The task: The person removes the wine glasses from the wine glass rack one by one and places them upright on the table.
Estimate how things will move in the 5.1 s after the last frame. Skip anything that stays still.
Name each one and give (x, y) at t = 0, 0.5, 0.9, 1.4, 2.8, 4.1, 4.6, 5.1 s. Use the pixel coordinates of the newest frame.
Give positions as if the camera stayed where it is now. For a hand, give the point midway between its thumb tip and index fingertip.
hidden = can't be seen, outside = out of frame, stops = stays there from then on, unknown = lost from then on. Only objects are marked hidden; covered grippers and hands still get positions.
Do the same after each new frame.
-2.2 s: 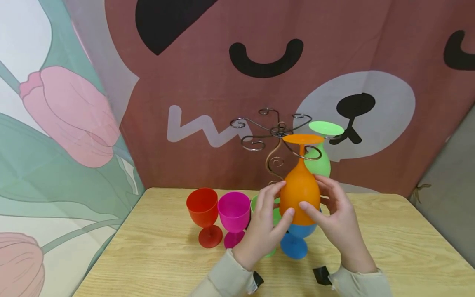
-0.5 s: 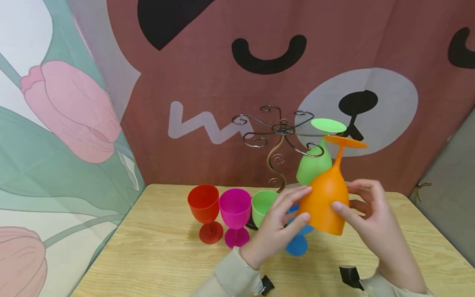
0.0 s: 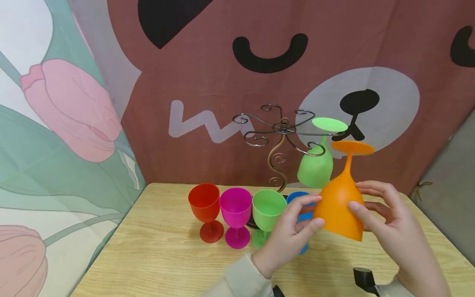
orange plastic wine glass: (342, 196) (351, 203) (356, 215) (355, 225) (345, 224) (340, 223) stops
left hand: (325, 210) (333, 212) (338, 219) (340, 223) (344, 236) (340, 238) (345, 242) (320, 212)
right hand: (355, 196) (366, 195) (370, 203) (367, 208) (360, 206) (353, 204) (357, 204) (363, 190)

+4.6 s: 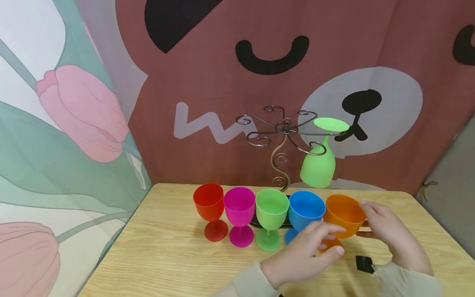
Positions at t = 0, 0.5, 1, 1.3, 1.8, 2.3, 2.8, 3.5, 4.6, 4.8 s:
left hand: (347, 240) (322, 210) (308, 170) (311, 158) (312, 158) (313, 164) (315, 164) (317, 163) (310, 160) (311, 160)
right hand: (360, 203) (365, 189) (351, 153) (345, 149) (332, 155) (329, 160) (333, 160) (333, 160) (329, 156) (332, 156)

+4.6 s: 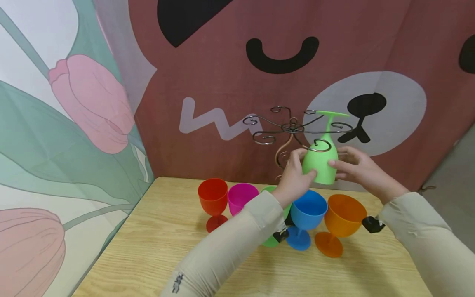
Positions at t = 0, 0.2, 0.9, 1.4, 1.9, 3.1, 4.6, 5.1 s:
light green plastic wine glass: (322, 153) (325, 152) (335, 159) (332, 167) (325, 173) (325, 193) (307, 238) (320, 246)
left hand: (315, 160) (316, 160) (324, 161) (320, 164) (311, 170) (297, 187) (287, 220) (302, 229)
right hand: (333, 157) (336, 157) (348, 163) (349, 167) (345, 173) (347, 205) (315, 243) (328, 248)

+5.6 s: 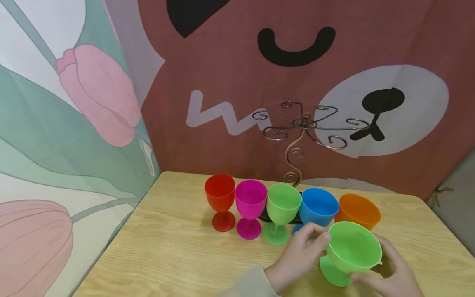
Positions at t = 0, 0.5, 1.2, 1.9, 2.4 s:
light green plastic wine glass: (350, 252) (372, 255) (389, 256) (400, 250) (400, 235)
left hand: (332, 235) (356, 237) (371, 242) (387, 245) (392, 242)
right hand: (358, 252) (380, 252) (399, 255) (409, 251) (408, 237)

